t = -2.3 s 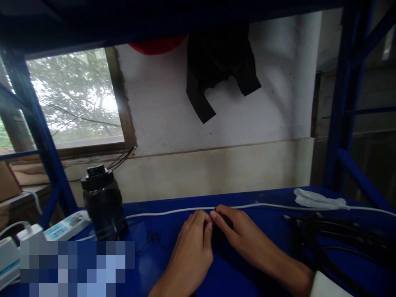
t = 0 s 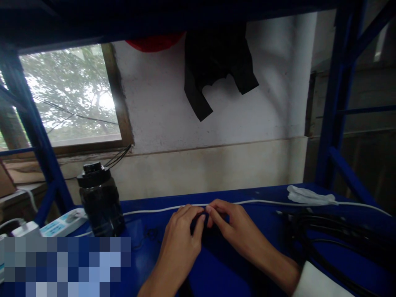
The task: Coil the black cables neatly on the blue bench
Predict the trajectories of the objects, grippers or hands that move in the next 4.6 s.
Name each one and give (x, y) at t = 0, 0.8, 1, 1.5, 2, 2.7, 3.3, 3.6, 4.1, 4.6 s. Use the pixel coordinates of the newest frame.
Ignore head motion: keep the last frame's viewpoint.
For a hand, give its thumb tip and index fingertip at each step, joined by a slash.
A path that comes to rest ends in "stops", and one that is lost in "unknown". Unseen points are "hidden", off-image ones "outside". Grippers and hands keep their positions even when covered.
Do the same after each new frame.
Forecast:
left hand: (202, 217)/(209, 214) (202, 230)/(208, 230) (201, 233)/(206, 231) (196, 229)/(207, 224) (200, 224)/(210, 214) (202, 222)/(210, 219) (200, 228)/(207, 222) (209, 236)/(209, 224) (207, 236)/(212, 223) (205, 231)/(213, 223)
right hand: (207, 206)/(208, 223) (204, 222)/(204, 221) (203, 221)/(202, 225) (202, 219)/(200, 220) (206, 219)/(203, 216) (205, 219)/(204, 220) (205, 219)/(207, 227) stops

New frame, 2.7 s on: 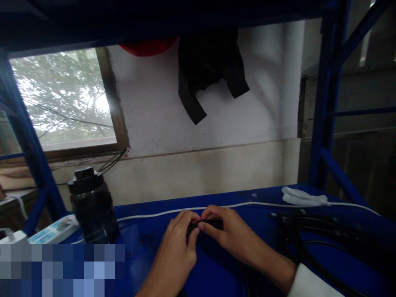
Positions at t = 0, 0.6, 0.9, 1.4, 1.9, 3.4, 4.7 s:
left hand: (197, 227)/(204, 223) (195, 233)/(202, 227) (204, 240)/(203, 228) (202, 240)/(207, 228) (199, 236)/(207, 227) (199, 230)/(207, 228) (200, 230)/(208, 223)

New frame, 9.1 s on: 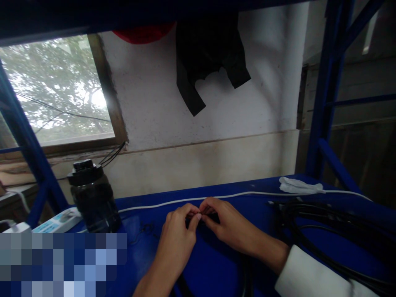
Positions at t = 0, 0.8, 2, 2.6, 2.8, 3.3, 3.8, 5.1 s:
coiled black HDMI cable: (200, 222) (201, 222) (201, 224) (208, 217) (209, 218) (208, 217) (209, 216) (201, 219)

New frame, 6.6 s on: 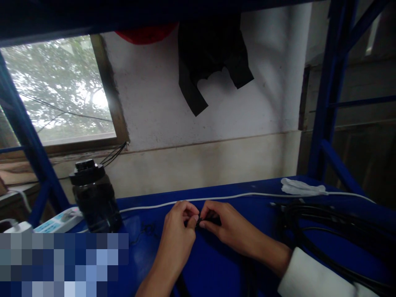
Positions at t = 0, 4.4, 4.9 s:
left hand: (195, 217)/(199, 216) (206, 218)/(198, 206) (201, 204)/(205, 214)

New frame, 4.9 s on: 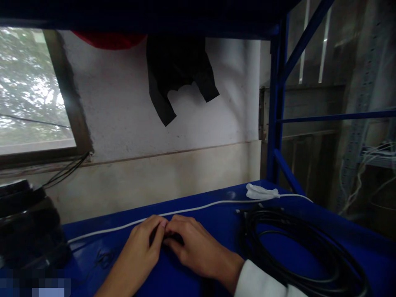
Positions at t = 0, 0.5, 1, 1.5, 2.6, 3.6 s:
coiled black HDMI cable: (171, 237) (173, 241) (172, 240) (165, 242) (167, 242) (171, 237)
left hand: (168, 221)/(173, 231) (169, 237)/(173, 239) (165, 235)/(170, 242) (164, 243)/(170, 241) (167, 241)/(171, 243) (168, 232)/(171, 234)
right hand: (170, 243)/(161, 243) (168, 241)/(166, 241) (171, 239)/(168, 238) stops

